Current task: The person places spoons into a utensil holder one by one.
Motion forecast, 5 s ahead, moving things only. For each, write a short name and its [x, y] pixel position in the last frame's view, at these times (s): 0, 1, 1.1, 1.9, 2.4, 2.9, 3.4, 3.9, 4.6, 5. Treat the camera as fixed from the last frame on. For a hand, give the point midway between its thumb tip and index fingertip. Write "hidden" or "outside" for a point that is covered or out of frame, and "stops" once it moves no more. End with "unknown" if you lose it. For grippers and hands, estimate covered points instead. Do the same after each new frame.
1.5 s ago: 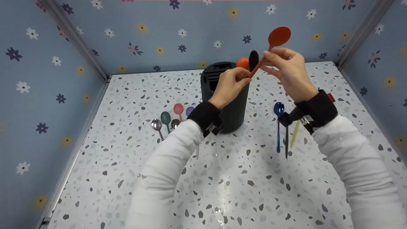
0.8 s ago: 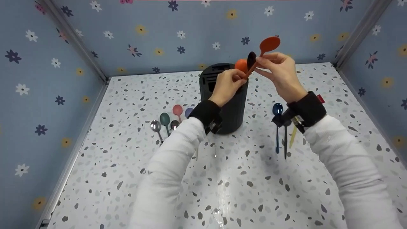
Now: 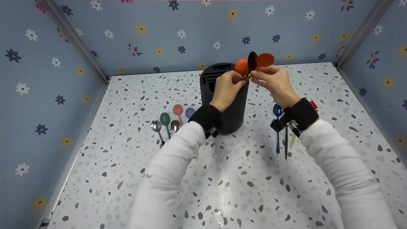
burnt-orange plastic spoon: [264, 61] [227, 88] stops
shiny blue metal spoon: [277, 112] [277, 112] [277, 112] [277, 112] [278, 112] [274, 113] [277, 114] [270, 115] [262, 115] [262, 112]
left hand: [239, 77] [238, 105] [237, 110] [235, 129] [235, 135] [238, 140] [240, 145] [242, 149] stops
right hand: [250, 69] [266, 95] [268, 101] [274, 117] [273, 122] [269, 124] [265, 128] [258, 129] [250, 132] [249, 130]

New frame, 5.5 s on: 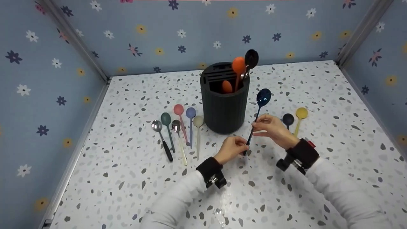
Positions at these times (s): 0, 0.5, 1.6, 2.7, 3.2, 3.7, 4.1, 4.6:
shiny blue metal spoon: [263, 100] [265, 85] [279, 54] [297, 23] [290, 32] [275, 42] [251, 59] [251, 59]
left hand: [244, 143] [244, 133] [245, 108] [245, 75] [241, 72] [244, 72] [249, 77] [251, 96]
right hand: [250, 121] [251, 108] [260, 79] [272, 46] [269, 47] [260, 56] [252, 71] [263, 84]

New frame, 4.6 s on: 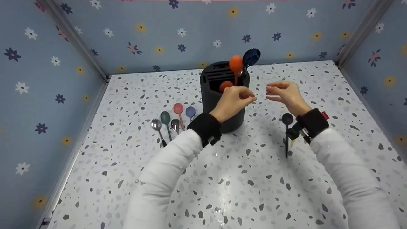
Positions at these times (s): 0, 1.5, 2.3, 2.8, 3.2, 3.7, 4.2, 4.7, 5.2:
dark navy plastic spoon: [287, 120] [287, 120] [283, 120] [274, 121] [265, 124] [257, 126] [254, 123] [257, 115] [262, 99]
left hand: [251, 95] [232, 131] [235, 141] [238, 146] [239, 147] [241, 148] [241, 149] [241, 141] [243, 128]
right hand: [263, 83] [282, 118] [278, 129] [267, 131] [258, 133] [248, 135] [245, 134] [247, 126] [250, 111]

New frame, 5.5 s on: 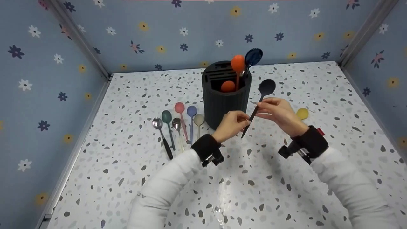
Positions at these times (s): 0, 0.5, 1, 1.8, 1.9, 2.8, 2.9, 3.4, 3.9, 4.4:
dark navy plastic spoon: [266, 88] [274, 67] [278, 47] [276, 39] [274, 39] [249, 68] stops
left hand: [245, 118] [248, 99] [248, 81] [246, 68] [245, 69] [246, 83] [246, 86] [245, 100] [242, 110] [241, 120]
right hand: [254, 101] [259, 82] [262, 64] [259, 54] [258, 54] [258, 77] [261, 79] [278, 93] [287, 104] [289, 114]

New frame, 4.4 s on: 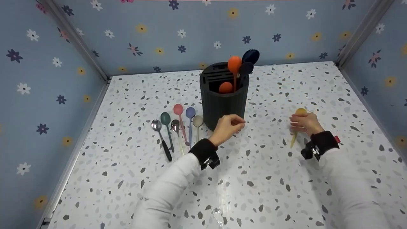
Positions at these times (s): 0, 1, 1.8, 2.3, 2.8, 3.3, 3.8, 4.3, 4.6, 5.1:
yellow plastic spoon: [301, 111] [300, 113] [291, 114] [277, 114] [261, 117] [257, 118] [259, 110] [264, 93] [267, 83] [278, 57]
left hand: [240, 121] [238, 135] [236, 141] [238, 143] [241, 145] [243, 147] [243, 141] [243, 127] [244, 118] [248, 97]
right hand: [287, 114] [291, 124] [281, 124] [268, 127] [252, 131] [247, 133] [248, 125] [250, 109] [252, 100] [258, 78]

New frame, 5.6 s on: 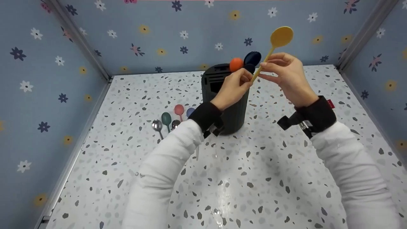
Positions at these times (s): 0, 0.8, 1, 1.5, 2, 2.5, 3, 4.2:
yellow plastic spoon: [281, 38] [265, 46] [250, 71] stops
left hand: [247, 79] [242, 73] [240, 74] [228, 86] [211, 99] [201, 116] [196, 124] [196, 133]
right hand: [261, 60] [253, 60] [254, 70] [260, 89] [259, 103] [257, 113] [252, 125] [246, 135]

